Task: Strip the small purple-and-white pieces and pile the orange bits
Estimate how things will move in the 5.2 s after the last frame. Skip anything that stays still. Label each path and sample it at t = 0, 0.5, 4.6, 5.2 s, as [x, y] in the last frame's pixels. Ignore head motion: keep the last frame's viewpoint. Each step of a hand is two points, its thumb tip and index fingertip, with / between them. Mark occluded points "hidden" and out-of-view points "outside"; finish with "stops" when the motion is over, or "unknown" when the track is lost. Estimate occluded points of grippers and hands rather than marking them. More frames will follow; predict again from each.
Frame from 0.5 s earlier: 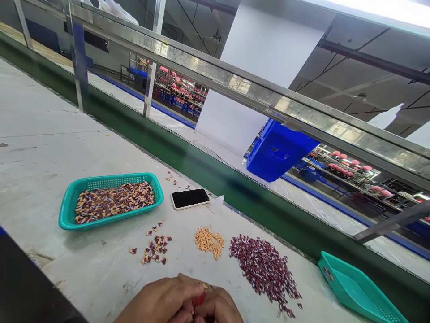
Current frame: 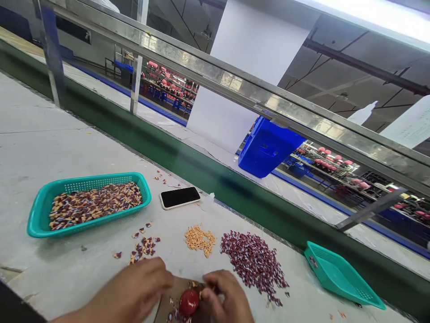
left hand: [168, 290]/[183, 293] [162, 243]/[168, 249] [197, 307]/[192, 311] [154, 244]/[156, 253]
right hand: [202, 297]/[196, 293] [228, 251]/[221, 254] unknown

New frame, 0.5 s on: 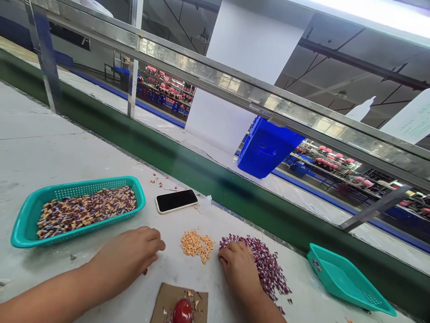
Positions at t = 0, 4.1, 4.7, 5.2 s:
left hand: [154, 250]/[161, 256] [186, 322]/outside [146, 251]/[148, 261] [159, 257]/[159, 261]

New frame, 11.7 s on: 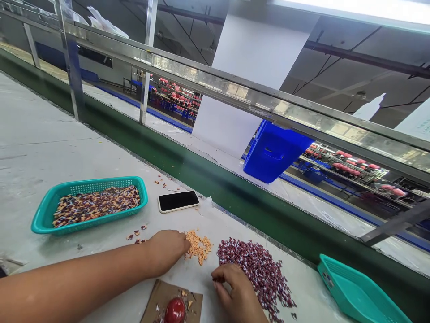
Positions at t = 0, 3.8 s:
left hand: [177, 251]/[180, 255] [154, 247]/[152, 255]
right hand: [221, 284]/[212, 283] [227, 269]/[220, 269]

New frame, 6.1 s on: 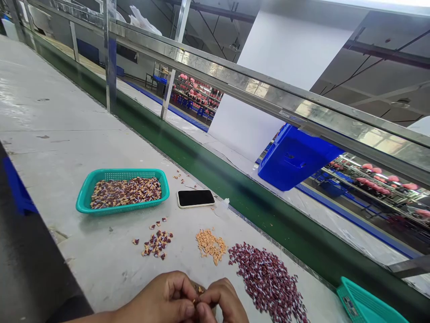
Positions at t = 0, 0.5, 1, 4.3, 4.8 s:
left hand: [200, 307]/[192, 306] [196, 308]/[188, 304] [188, 307]/[185, 304] [197, 305]/[191, 303] [196, 312]/[190, 308]

